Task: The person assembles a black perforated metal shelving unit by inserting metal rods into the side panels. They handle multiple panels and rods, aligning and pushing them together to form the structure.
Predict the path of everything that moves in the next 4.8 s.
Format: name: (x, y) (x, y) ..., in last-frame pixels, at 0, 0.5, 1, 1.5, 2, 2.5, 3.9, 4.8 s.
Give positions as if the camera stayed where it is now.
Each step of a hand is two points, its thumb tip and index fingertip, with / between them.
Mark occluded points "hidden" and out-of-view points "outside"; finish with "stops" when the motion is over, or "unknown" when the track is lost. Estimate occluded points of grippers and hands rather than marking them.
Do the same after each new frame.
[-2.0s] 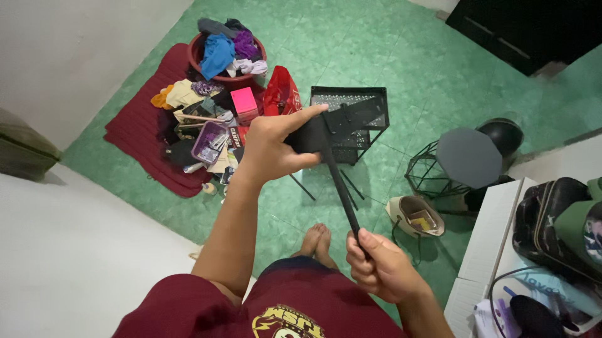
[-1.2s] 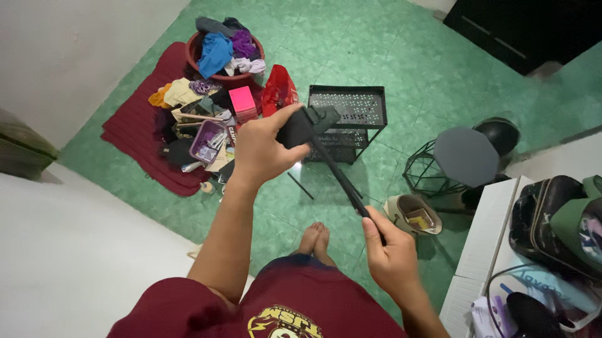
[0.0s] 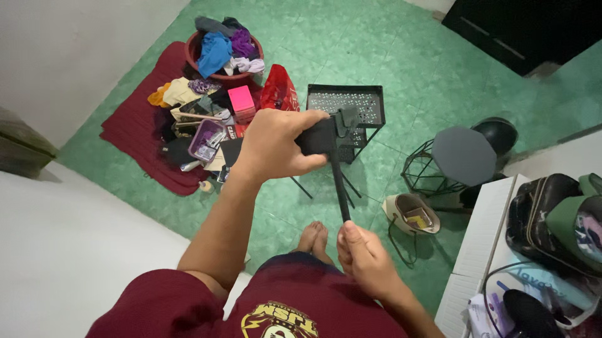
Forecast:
black perforated metal tray: (317, 136) (323, 135) (318, 119) (328, 123) (335, 122) (318, 108) (353, 194) (309, 130)
black metal rod: (343, 202) (342, 206) (361, 204) (361, 221) (354, 217) (359, 196) (323, 149) (330, 169)
left hand: (325, 155)/(326, 120) (322, 156)/(325, 119) (343, 170)/(345, 128) (341, 176)/(358, 131) (333, 176)/(353, 129) (311, 137)/(306, 98) (302, 134)/(314, 144) (275, 97)/(276, 108)
right hand: (349, 226)/(346, 249) (352, 228)/(355, 259) (365, 215)/(355, 233) (363, 207)/(358, 232) (356, 209)/(354, 237) (376, 210)/(350, 200) (318, 160)/(313, 139) (380, 192)/(351, 172)

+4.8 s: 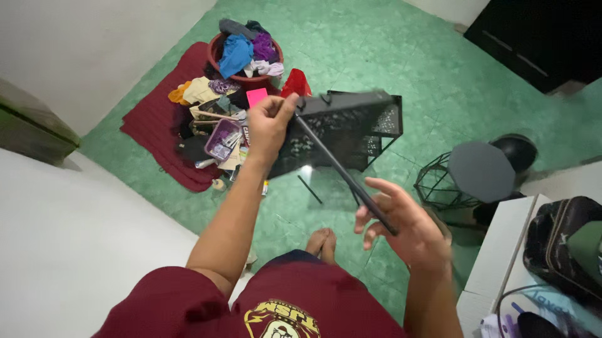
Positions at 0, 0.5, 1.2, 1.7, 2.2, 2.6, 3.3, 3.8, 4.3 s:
black perforated metal tray: (325, 133) (329, 106) (339, 125) (339, 128) (337, 129) (335, 129) (325, 130) (300, 128) (296, 130)
black metal rod: (344, 175) (328, 187) (325, 210) (328, 210) (327, 210) (327, 210) (324, 209) (316, 205) (311, 204)
left hand: (292, 99)/(292, 110) (301, 105)/(293, 112) (314, 121)/(303, 129) (316, 125)/(306, 133) (315, 124)/(305, 132) (315, 125)/(304, 134) (308, 124)/(297, 133) (286, 125)/(277, 134) (279, 124)/(272, 135)
right hand: (396, 201)/(366, 179) (349, 217)/(334, 230) (336, 214)/(324, 235) (336, 207)/(333, 235) (335, 205)/(332, 232) (335, 205)/(334, 233) (331, 204)/(331, 232) (321, 200)/(324, 226) (318, 200)/(321, 226)

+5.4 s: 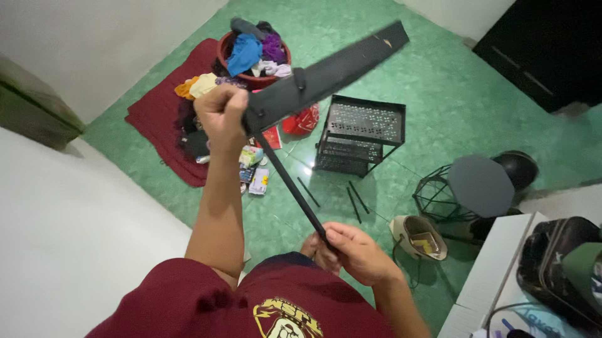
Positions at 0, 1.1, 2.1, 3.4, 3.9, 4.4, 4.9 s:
black perforated metal tray: (310, 84) (336, 103) (335, 105) (342, 160) (350, 174) (342, 175) (342, 176)
black metal rod: (296, 192) (301, 196) (308, 200) (386, 127) (353, 132) (346, 137) (335, 135)
left hand: (241, 92)/(240, 105) (280, 96)/(264, 120) (289, 97)/(267, 118) (302, 119)/(281, 136) (313, 136)/(289, 146) stops
right hand: (330, 232)/(314, 242) (315, 224)/(318, 250) (328, 225)/(321, 249) (369, 178)/(384, 159) (344, 182)/(359, 158) (345, 190)/(353, 160) (333, 187)/(342, 159)

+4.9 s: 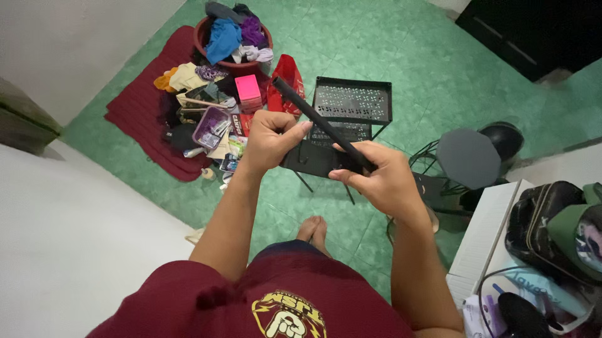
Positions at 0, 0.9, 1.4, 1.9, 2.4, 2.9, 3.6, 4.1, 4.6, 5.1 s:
black perforated metal tray: (339, 165) (335, 111) (346, 102) (338, 90) (329, 82) (317, 76) (328, 73) (329, 78) (342, 96) (351, 102)
black metal rod: (325, 126) (334, 194) (353, 177) (347, 170) (346, 175) (346, 173) (335, 177) (336, 180) (333, 195) (324, 200)
left hand: (306, 127)/(283, 143) (270, 74)/(277, 101) (279, 67)/(279, 101) (272, 61)/(271, 100) (278, 67)/(273, 104) (279, 61)/(268, 96) (283, 65)/(267, 97) (289, 73)/(270, 103) (299, 86)/(279, 114) (301, 87)/(283, 114)
right hand: (331, 178)/(335, 149) (358, 226)/(349, 211) (368, 215)/(371, 197) (366, 213)/(370, 194) (366, 214)/(369, 195) (369, 211)/(368, 191) (359, 220)/(354, 205) (351, 221)/(346, 202) (344, 228)/(345, 250) (341, 230)/(342, 257)

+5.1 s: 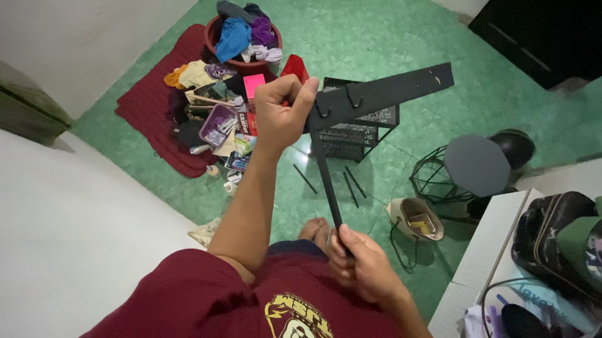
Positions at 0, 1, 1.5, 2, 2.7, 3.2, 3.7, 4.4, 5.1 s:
black perforated metal tray: (365, 99) (374, 114) (360, 115) (384, 121) (366, 117) (390, 113) (368, 116) (370, 114) (347, 110)
black metal rod: (330, 195) (334, 200) (336, 199) (333, 204) (335, 199) (326, 207) (323, 198) (323, 197) (333, 199)
left hand: (315, 80)/(295, 107) (335, 93)/(310, 116) (342, 98)/(311, 120) (335, 99)/(309, 121) (339, 100)/(312, 122) (317, 93)/(299, 116) (323, 97)/(298, 119) (328, 98)/(298, 120) (316, 89)/(297, 116)
right hand: (345, 226)/(344, 253) (343, 231)/(335, 250) (341, 223)/(336, 248) (342, 226)/(339, 258) (338, 228)/(334, 252) (338, 223)/(344, 256) (333, 217)/(332, 245) (329, 222)/(326, 246) (351, 221)/(344, 244)

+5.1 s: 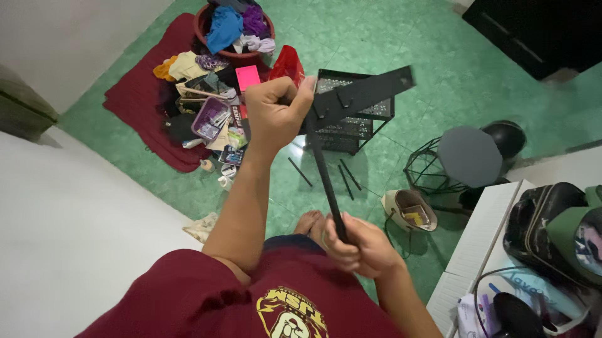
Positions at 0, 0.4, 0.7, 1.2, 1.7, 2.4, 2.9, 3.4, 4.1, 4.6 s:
black perforated metal tray: (343, 101) (342, 100) (325, 96) (328, 97) (307, 89) (384, 102) (394, 107) (358, 111) (357, 113) (341, 73)
black metal rod: (330, 192) (328, 188) (336, 176) (331, 187) (385, 167) (359, 164) (381, 186) (438, 108) (417, 126) (409, 148)
left hand: (311, 80)/(292, 109) (309, 79)/(293, 109) (311, 79)/(295, 106) (302, 69)/(286, 101) (239, 54)/(253, 73) (275, 71)/(301, 83) (279, 76)/(304, 86) (306, 92)/(307, 123) (332, 96)/(313, 121) (234, 56)/(253, 59)
right hand: (347, 214)/(341, 238) (338, 216)/(334, 236) (339, 207)/(339, 216) (344, 215)/(340, 236) (380, 203)/(377, 209) (372, 201)/(360, 208) (382, 194)/(369, 207) (409, 134)/(380, 143) (407, 141)/(384, 153) (383, 169)/(366, 174)

